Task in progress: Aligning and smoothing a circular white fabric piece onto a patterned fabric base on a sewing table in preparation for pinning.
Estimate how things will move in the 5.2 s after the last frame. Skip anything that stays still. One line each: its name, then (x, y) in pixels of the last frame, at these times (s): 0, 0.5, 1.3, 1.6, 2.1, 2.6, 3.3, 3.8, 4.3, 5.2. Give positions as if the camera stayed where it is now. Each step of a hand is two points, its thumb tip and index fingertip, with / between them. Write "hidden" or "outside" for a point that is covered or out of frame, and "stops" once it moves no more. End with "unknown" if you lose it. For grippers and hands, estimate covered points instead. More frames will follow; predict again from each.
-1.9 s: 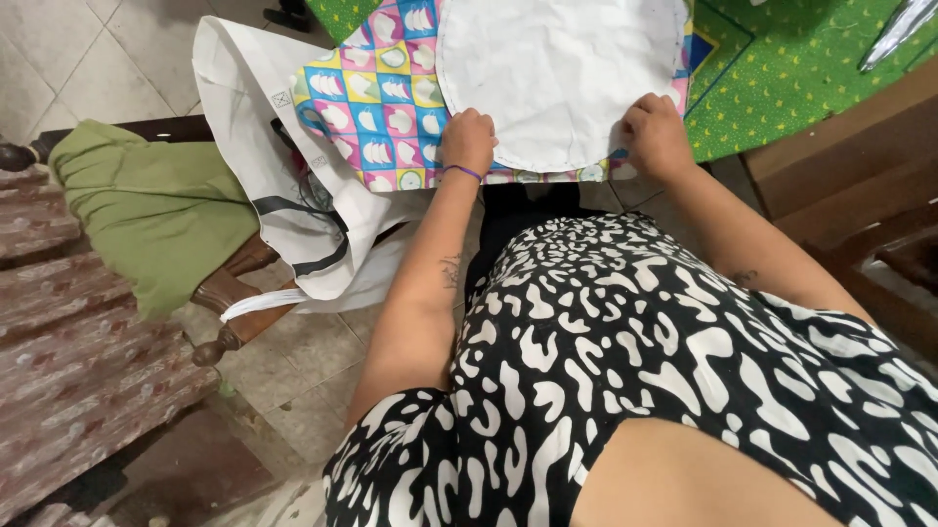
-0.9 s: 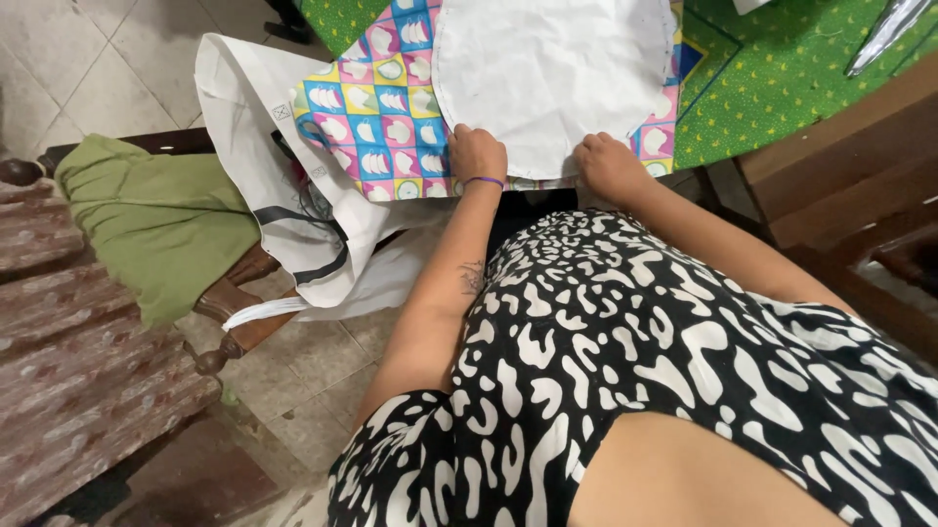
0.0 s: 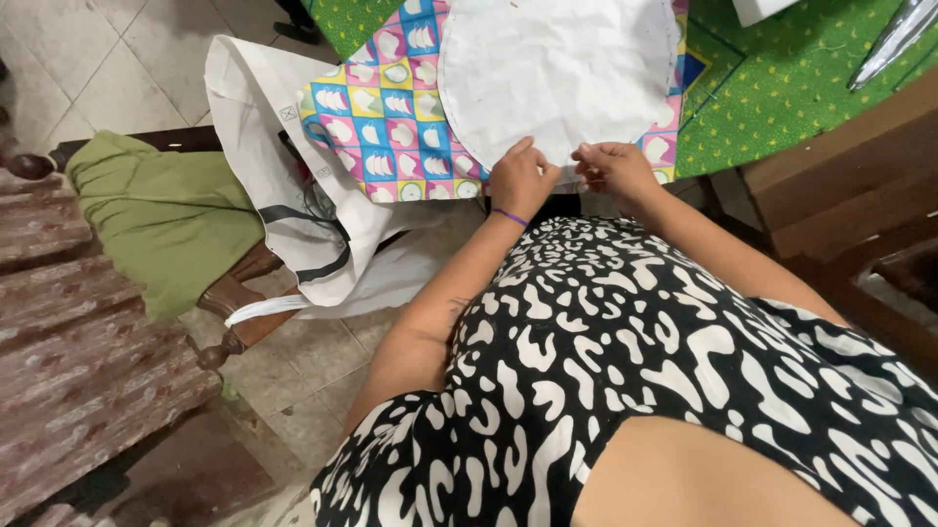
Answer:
round fabric piece, white with a jungle-print side: (558, 73) (558, 70) (559, 69) (554, 63) (244, 161) (148, 255) outside (98, 205) outside outside
pink, blue and yellow checkered fabric: (407, 114) (407, 114) (423, 111) (421, 118) (451, 193) (223, 428) (171, 490) (322, 288) (447, 23) outside
left hand: (544, 168)/(540, 164) (570, 193)/(578, 135) (535, 179)/(542, 165) (517, 159)/(519, 149) (84, 234)/(66, 240) (307, 357)/(175, 311) (12, 363)/outside (105, 46)/(127, 51) outside (503, 70)/(529, 56)
right hand: (582, 146)/(578, 155) (705, 90)/(711, 91) (649, 166)/(669, 163) (644, 161)/(655, 175) (487, 242)/(479, 263) (321, 480)/(265, 444) (731, 324)/(718, 273) (724, 146)/(667, 130) outside (671, 36)/(618, 55)

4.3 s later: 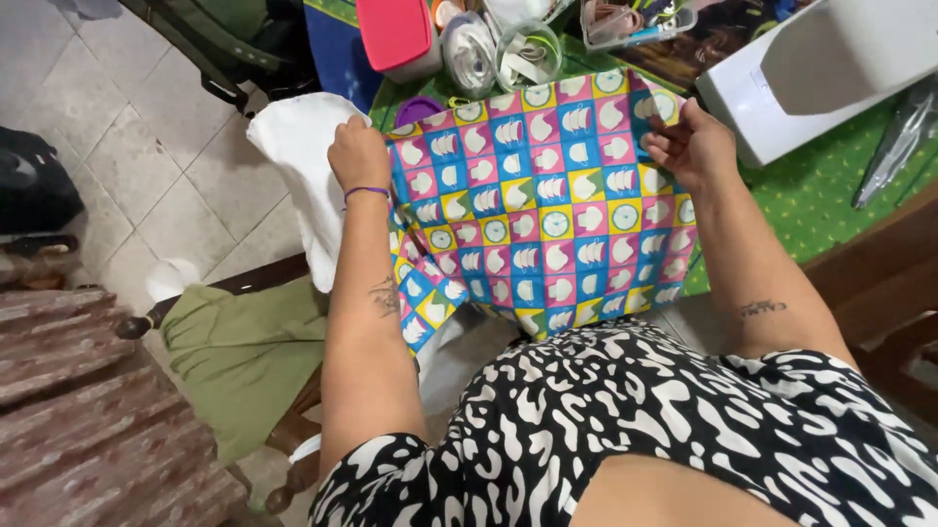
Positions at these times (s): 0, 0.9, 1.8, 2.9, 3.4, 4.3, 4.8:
round fabric piece, white with a jungle-print side: (308, 168) (543, 150) (562, 186) (585, 195) stops
pink, blue and yellow checkered fabric: (528, 205) (464, 211) stops
left hand: (360, 138)/(369, 141) (591, 252)/(615, 241) (576, 273)/(594, 253) (578, 281)/(566, 222) (574, 287)/(565, 223) stops
right hand: (687, 100)/(666, 110) (710, 183)/(661, 196) (650, 222)/(651, 227) (589, 255)/(614, 209) (590, 262)/(613, 212) stops

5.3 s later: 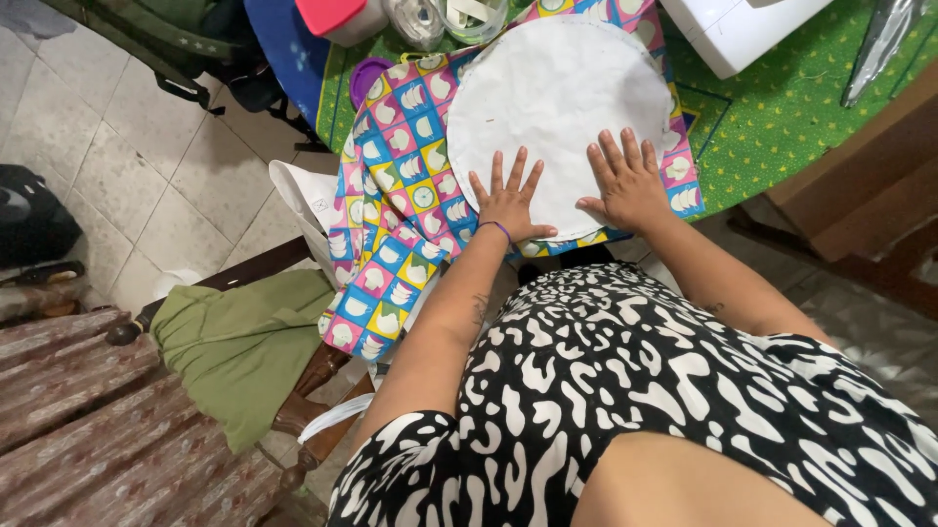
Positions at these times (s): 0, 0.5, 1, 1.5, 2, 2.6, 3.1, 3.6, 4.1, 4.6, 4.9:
left hand: (557, 233)/(542, 162) (554, 233)/(541, 163) (589, 232)/(622, 189) (589, 230)/(621, 193) (589, 229)/(621, 193) (576, 252)/(603, 213) (556, 264)/(577, 221) (550, 266)/(577, 222) stops
right hand: (574, 201)/(590, 147) (602, 216)/(613, 163) (693, 151)/(707, 142) (684, 163)/(695, 162) (683, 161)/(695, 158) (699, 167)/(705, 162) (638, 188)/(633, 178) (617, 199)/(613, 193) (615, 201)/(611, 194) (613, 201)/(609, 193) (693, 164)/(692, 154)

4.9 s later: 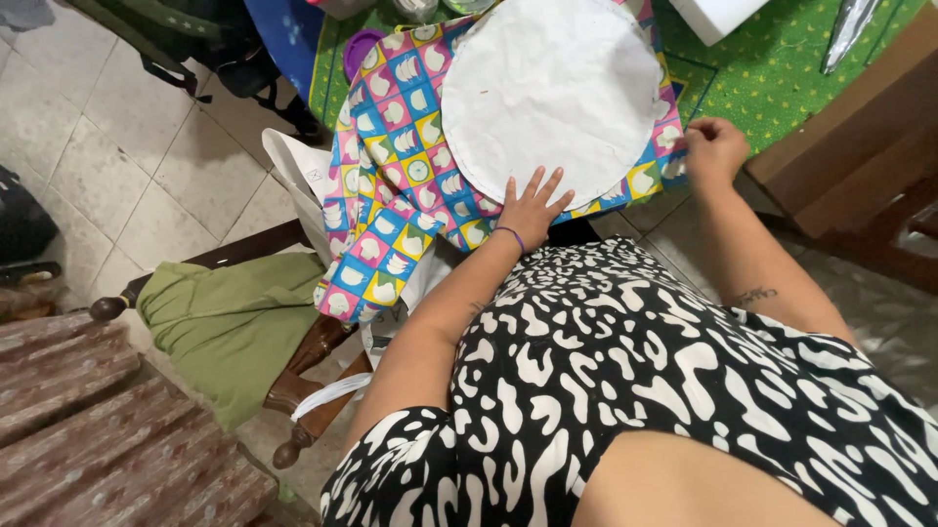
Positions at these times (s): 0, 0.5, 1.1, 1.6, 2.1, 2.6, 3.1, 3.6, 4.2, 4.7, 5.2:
round fabric piece, white with a jungle-print side: (551, 101) (552, 101) (550, 101) (536, 84) (395, 187) (495, 355) (503, 268) (431, 338) (418, 248) (400, 202) (295, 219)
pink, blue and yellow checkered fabric: (428, 138) (430, 138) (428, 138) (504, 155) (513, 146) (406, 195) (412, 218) (486, 293) (517, 139) (512, 117) (490, 119)
left hand: (543, 238)/(571, 193) (537, 214)/(573, 191) (546, 213)/(553, 195) (496, 142)/(498, 137) (354, 234)/(358, 230) (490, 344)/(499, 321) (481, 268)/(489, 227) (360, 347)/(364, 340) (350, 137)/(370, 126) (348, 164)/(346, 132) (211, 280)/(226, 256)
right hand: (687, 134)/(686, 125) (725, 131)/(730, 120) (667, 172)/(679, 168) (671, 157)/(691, 143) (652, 132)/(659, 93) (558, 130)/(548, 89) (531, 270)/(518, 207) (755, 275)/(752, 192) (616, 30)/outside (574, 12)/outside (569, 23)/outside

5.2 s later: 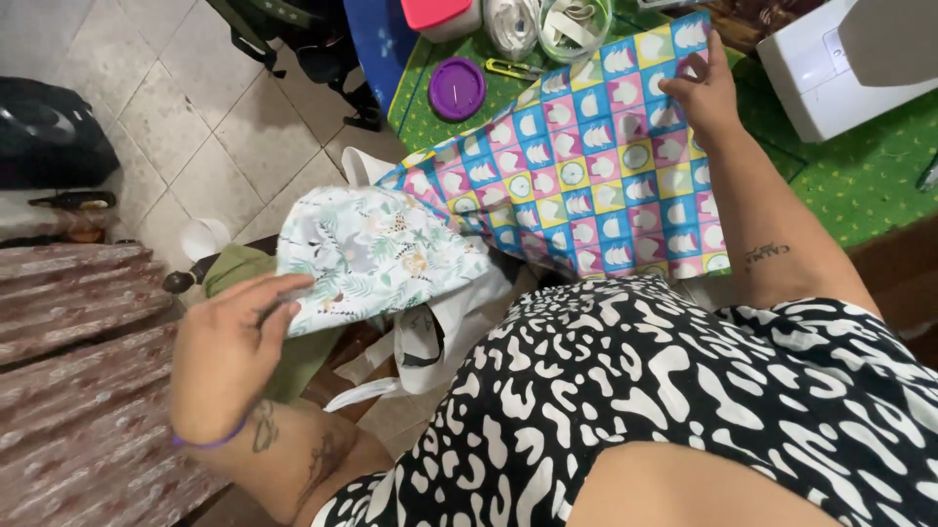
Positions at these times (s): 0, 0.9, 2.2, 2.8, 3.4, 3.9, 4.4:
round fabric piece, white with a jungle-print side: (374, 256) (615, 183) (601, 165) (603, 167) (594, 171) (615, 164) (636, 157)
pink, blue and yellow checkered fabric: (564, 168) (498, 163) (498, 163) (498, 163) (498, 163) (498, 163) (513, 179)
left hand: (292, 305)/(309, 285) (509, 179)/(506, 153) (613, 235)/(591, 178) (616, 233)/(591, 178) (511, 207)/(482, 199) (564, 197)/(546, 167) (684, 221)/(681, 181)
right hand: (662, 83)/(708, 29) (700, 198)/(715, 187) (688, 196)/(707, 190) (693, 197)/(716, 187) (690, 181)/(703, 160) (684, 173)/(679, 153) (640, 175)/(634, 168)

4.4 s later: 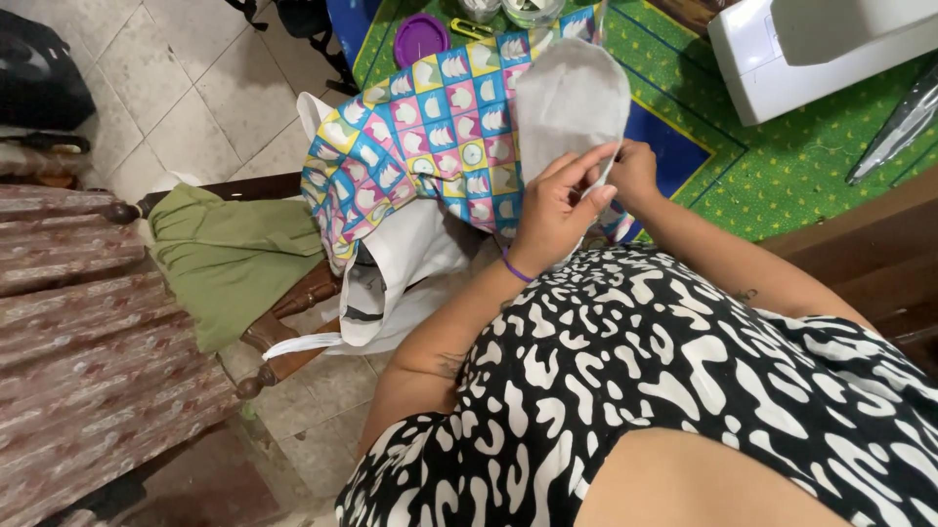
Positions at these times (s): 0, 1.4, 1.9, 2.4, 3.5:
round fabric piece, white with a jungle-print side: (572, 120) (438, 208) (448, 102) (547, 148) (556, 154)
pink, blue and yellow checkered fabric: (462, 139) (516, 140) (520, 154) (440, 131) (437, 139)
left hand: (613, 188)/(612, 147) (412, 170)/(391, 133) (484, 150)/(472, 107) (620, 192)/(627, 155) (475, 200)/(464, 192)
right hand: (599, 155)/(594, 147) (656, 187)/(668, 183) (660, 202)/(669, 202) (660, 221)/(672, 219) (668, 201)/(696, 183)

